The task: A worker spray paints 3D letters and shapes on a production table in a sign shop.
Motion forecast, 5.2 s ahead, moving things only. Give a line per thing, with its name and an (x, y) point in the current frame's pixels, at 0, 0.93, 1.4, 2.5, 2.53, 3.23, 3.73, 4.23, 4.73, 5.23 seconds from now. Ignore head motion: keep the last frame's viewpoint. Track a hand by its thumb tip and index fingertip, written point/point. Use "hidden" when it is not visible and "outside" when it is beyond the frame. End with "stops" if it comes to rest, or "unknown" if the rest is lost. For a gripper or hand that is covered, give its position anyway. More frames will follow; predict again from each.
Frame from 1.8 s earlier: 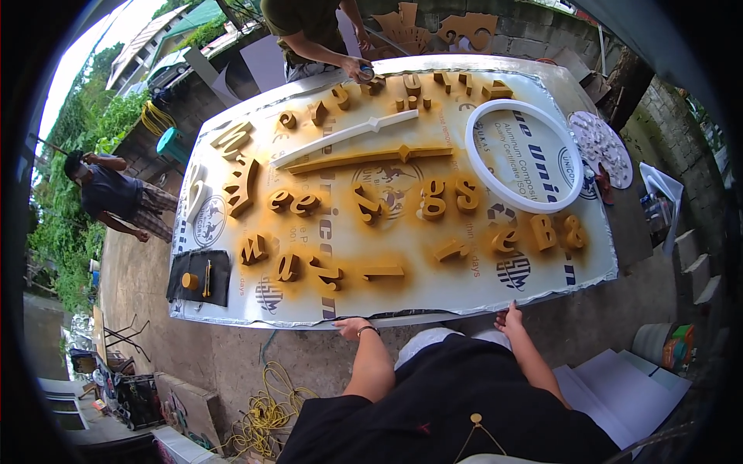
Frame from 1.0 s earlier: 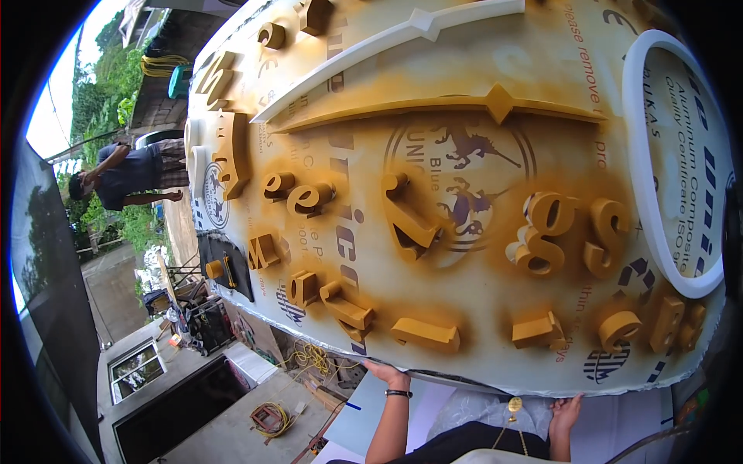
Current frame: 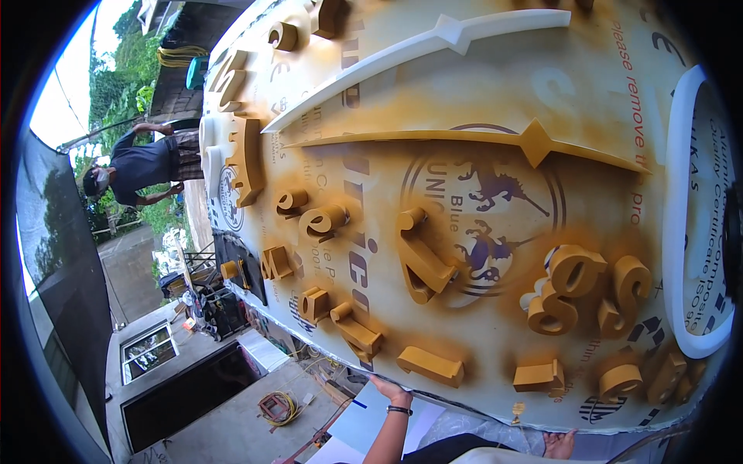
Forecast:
left hand: (370, 376)/(383, 363) (321, 342)/(338, 338) (286, 324)/(295, 327) (283, 326)/(290, 331) (283, 325)/(290, 328) (277, 74)/(283, 48) (284, 55)/(290, 35) (278, 58)/(288, 36) (275, 64)/(287, 42) (262, 196)/(259, 192)
right hand: (577, 428)/(568, 423) (535, 425)/(534, 404) (498, 408)/(501, 384) (491, 415)/(490, 397) stops

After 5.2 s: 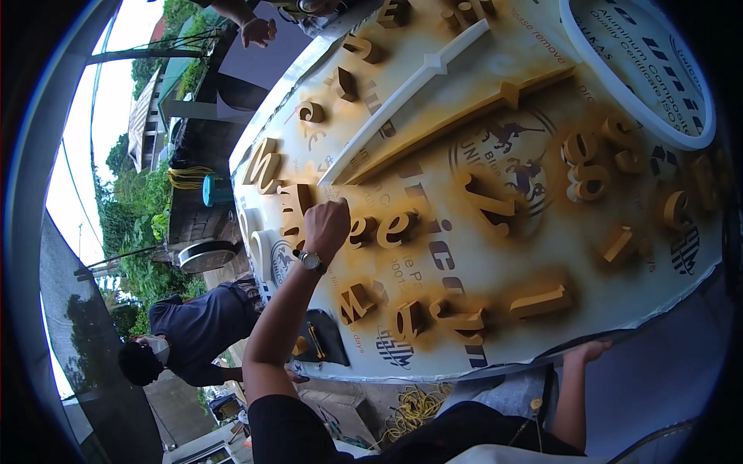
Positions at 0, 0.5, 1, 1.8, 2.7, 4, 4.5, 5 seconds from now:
left hand: (342, 214)/(338, 212) (391, 400)/(381, 397) (404, 410)/(404, 410) (456, 434)/(455, 432) stops
right hand: (611, 339)/(597, 331) (604, 327)/(599, 328) (591, 323)/(600, 325) (597, 330)/(601, 334) (605, 331)/(589, 324) stops

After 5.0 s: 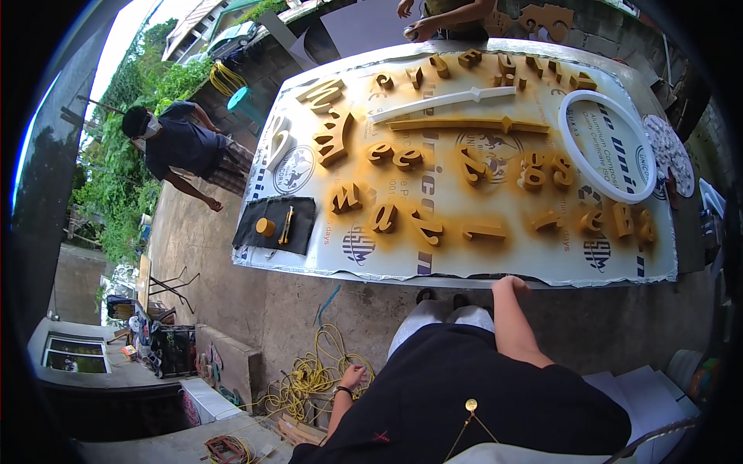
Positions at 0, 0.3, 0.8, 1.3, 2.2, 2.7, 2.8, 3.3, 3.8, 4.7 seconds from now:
left hand: (367, 367)/(363, 366) (366, 366)/(361, 365) (362, 366)/(358, 368) (363, 366)/(361, 367) (275, 275)/(274, 284) (276, 262)/(268, 271) stops
right hand: (525, 287)/(516, 286) (523, 291)/(514, 287) (521, 286)/(517, 289) (527, 293)/(516, 291) (481, 279)/(482, 293) (452, 274)/(443, 276) (450, 274)/(441, 280) (448, 271)/(435, 278) (450, 274)/(440, 281) (455, 276)/(446, 283)

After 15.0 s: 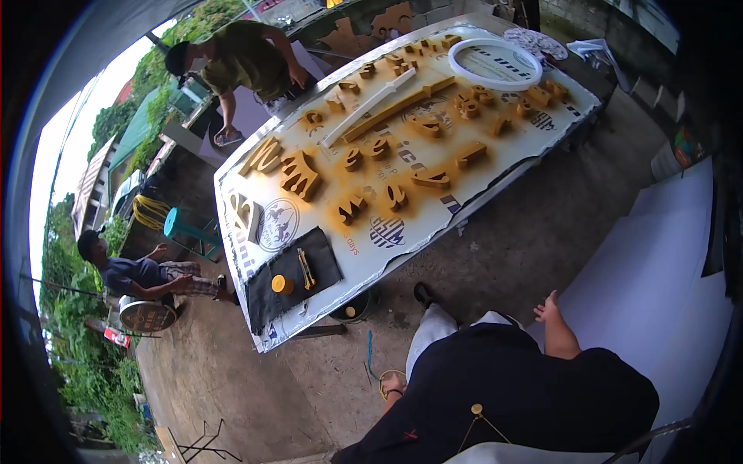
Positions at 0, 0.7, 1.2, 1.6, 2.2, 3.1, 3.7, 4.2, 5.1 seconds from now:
left hand: (393, 372)/(376, 381) (404, 310)/(401, 313) (485, 232)/(482, 237) (533, 218)/(528, 218) (579, 182)/(574, 185) (607, 127)/(602, 130) (602, 129)/(599, 136) (627, 143)/(626, 150) (635, 171)/(636, 177)
right hand: (556, 288)/(546, 300) (568, 326)/(557, 326) (589, 344)/(579, 349) (643, 306)/(635, 305) (654, 256)/(650, 264) (663, 201)/(660, 208) (633, 109)/(632, 113) (612, 93)/(612, 97) (596, 84)/(599, 83)

